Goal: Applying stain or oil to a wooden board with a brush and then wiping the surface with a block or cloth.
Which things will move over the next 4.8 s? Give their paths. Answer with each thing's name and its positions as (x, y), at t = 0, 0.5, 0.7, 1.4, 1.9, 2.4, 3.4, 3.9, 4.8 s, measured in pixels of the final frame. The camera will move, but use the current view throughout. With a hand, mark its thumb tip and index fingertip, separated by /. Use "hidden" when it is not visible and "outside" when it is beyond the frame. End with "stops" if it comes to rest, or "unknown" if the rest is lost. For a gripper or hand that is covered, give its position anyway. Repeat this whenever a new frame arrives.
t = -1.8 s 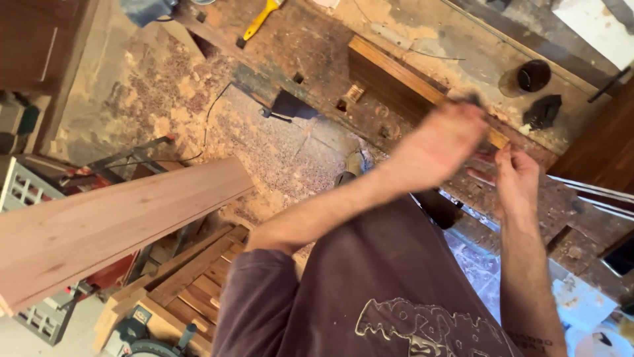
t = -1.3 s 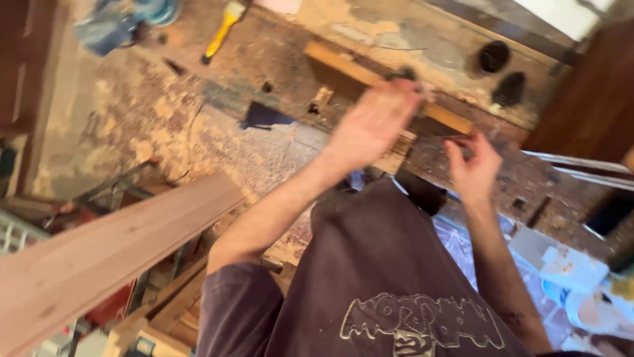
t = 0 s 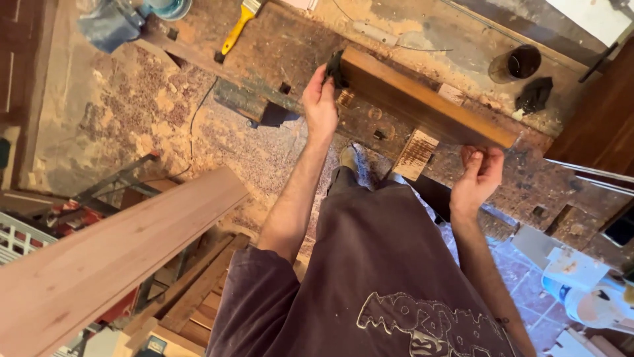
square stained wooden board: (424, 104) (412, 90) (404, 97) (400, 98) (402, 108) (393, 120) (415, 105) (414, 106) (409, 106)
dark folded wiping cloth: (336, 69) (355, 37) (357, 40) (397, 148) (385, 151) (305, 137) (408, 164) (417, 170) (351, 120)
left hand: (328, 80)/(335, 60) (346, 48)/(350, 53) (351, 49)/(351, 53) (397, 170)/(407, 153) (393, 177)/(392, 156) (317, 149)/(306, 136) (418, 173)/(412, 163) (422, 178)/(419, 171) (350, 141)/(361, 121)
right hand: (478, 152)/(479, 149) (461, 149)/(457, 140) (454, 144)/(455, 128) (457, 145)/(456, 134) (461, 151)/(458, 142) (450, 163)/(446, 156) (457, 155)/(459, 142) (450, 147)/(454, 142) (447, 151)/(453, 147)

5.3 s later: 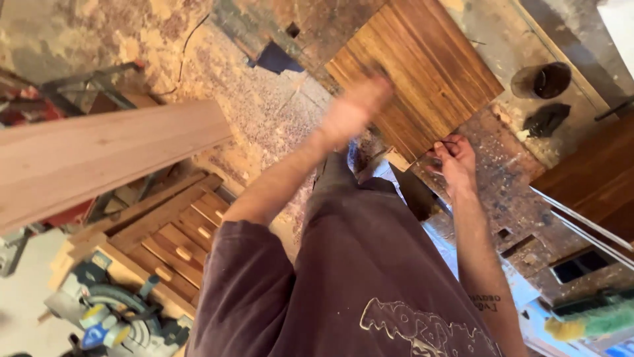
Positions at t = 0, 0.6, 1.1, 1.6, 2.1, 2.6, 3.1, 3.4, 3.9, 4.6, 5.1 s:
square stained wooden board: (414, 77) (409, 72) (413, 73) (412, 78) (416, 76) (410, 76) (398, 70) (399, 76) (391, 89) (400, 86) (401, 87)
dark folded wiping cloth: (376, 75) (426, 121) (391, 52) (427, 85) (450, 64) outside (492, 58) (482, 69) (449, 79) (410, 125) (396, 142)
left hand: (379, 109)/(391, 93) (411, 124)/(426, 105) (388, 85)/(409, 61) (413, 104)/(424, 86) (431, 84)/(449, 65) (427, 22)/outside (473, 84)/(499, 61) (472, 98)/(489, 78) (446, 105)/(460, 88) (406, 145)/(410, 127) (392, 161)/(398, 144)

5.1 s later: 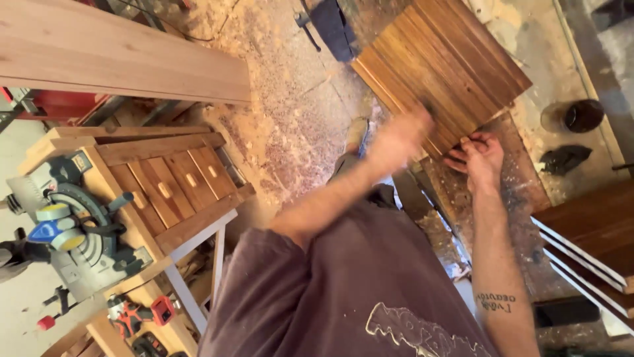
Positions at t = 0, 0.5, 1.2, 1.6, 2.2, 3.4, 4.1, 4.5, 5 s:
square stained wooden board: (440, 71) (441, 67) (443, 66) (446, 57) (446, 57) (446, 57) (448, 57) (449, 68) (443, 68)
dark folded wiping cloth: (423, 111) (442, 96) (436, 6) outside (487, 9) (443, 92) (485, 28) (435, 7) (416, 61)
left hand: (412, 130)/(424, 114) (432, 113)/(441, 97) (424, 39)/(438, 23) outside (460, 0)/outside (462, 76)/(463, 73) (472, 55)/(512, 30) (443, 27)/(465, 6) (411, 83)/(428, 63)
right hand: (464, 137)/(472, 134) (465, 139)/(474, 131) (464, 130)/(471, 125) (503, 98)/(514, 97) (508, 26)/(536, 24) (455, 102)/(459, 96) (443, 139)/(468, 130) (443, 141)/(465, 134) (436, 144)/(459, 134)

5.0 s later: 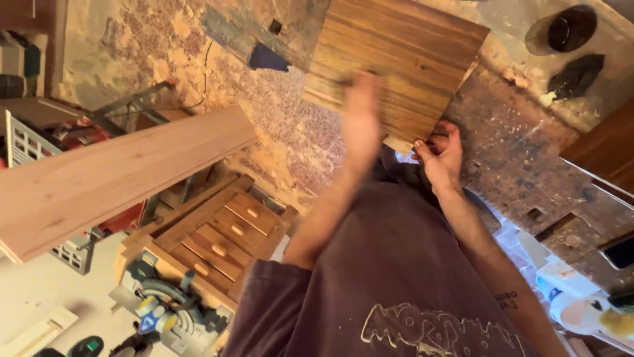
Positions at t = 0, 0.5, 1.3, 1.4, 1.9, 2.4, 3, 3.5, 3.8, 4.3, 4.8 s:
square stained wooden board: (392, 65) (395, 68) (395, 59) (394, 55) (394, 50) (399, 52) (400, 58) (395, 59) (394, 59) (417, 36) (431, 21)
dark folded wiping cloth: (357, 81) (375, 123) (322, 42) (331, 3) (459, 23) (404, 31) (357, 61) (277, 65) (286, 21) outside outside
left hand: (363, 102)/(368, 79) (379, 144)/(389, 124) (325, 56)/(327, 27) (329, 28)/outside (451, 56)/(479, 24) (405, 63)/(423, 31) (365, 91)/(377, 70) (281, 85)/(278, 60) (282, 40)/(280, 15) outside outside
right hand: (417, 141)/(437, 122) (428, 147)/(435, 125) (418, 133)/(436, 114) (414, 134)/(435, 114) (410, 133)/(440, 105) (412, 134)/(448, 103) (413, 138)/(448, 113) (409, 143)/(443, 117) (421, 128)/(436, 109) (489, 73)/(479, 74) (500, 70)/(498, 69)

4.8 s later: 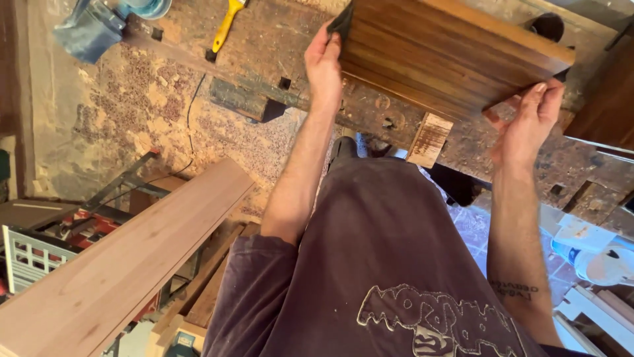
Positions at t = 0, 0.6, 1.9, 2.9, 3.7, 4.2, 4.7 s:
square stained wooden board: (448, 55) (418, 85) (412, 89) (412, 89) (412, 89) (412, 89) (413, 82)
dark folded wiping cloth: (342, 22) hidden (447, 174) (286, 130) (264, 162) (297, 96) (329, 92)
left hand: (334, 42)/(342, 22) (342, 50)/(343, 44) (427, 176)/(435, 170) (276, 125)/(287, 121) (253, 162)/(256, 154) (286, 92)/(301, 80) (318, 87)/(324, 81)
right hand: (540, 84)/(534, 83) (490, 92)/(484, 94) (498, 105)/(489, 109) (363, 134)/(368, 130) (350, 80)/(349, 82) (478, 226)/(488, 220) (450, 153)/(463, 136)

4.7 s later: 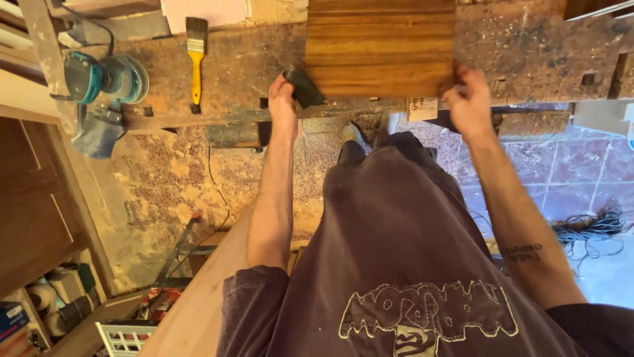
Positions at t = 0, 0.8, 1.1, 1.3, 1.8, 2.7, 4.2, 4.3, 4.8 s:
square stained wooden board: (380, 42) (398, 26) (378, 52) (375, 54) (380, 51) stops
dark folded wiping cloth: (303, 87) (285, 44) (296, 30) (301, 28) (285, 21) (518, 24) hidden hidden outside
left hand: (291, 87)/(294, 80) (266, 40)/(266, 34) (280, 36)/(276, 31) (287, 29)/(289, 25) (273, 30)/(272, 22) (493, 28)/(497, 17) (312, 24)/(312, 9) (321, 16)/(330, 9) (423, 25)/outside
right hand: (444, 88)/(450, 65) (529, 9)/(510, 13) (464, 14)/(455, 13) (451, 24)/(435, 28) (460, 30)/(453, 19) outside/(605, 45) (458, 100)/(470, 66) (457, 73)/(463, 43) (473, 31)/(458, 10)

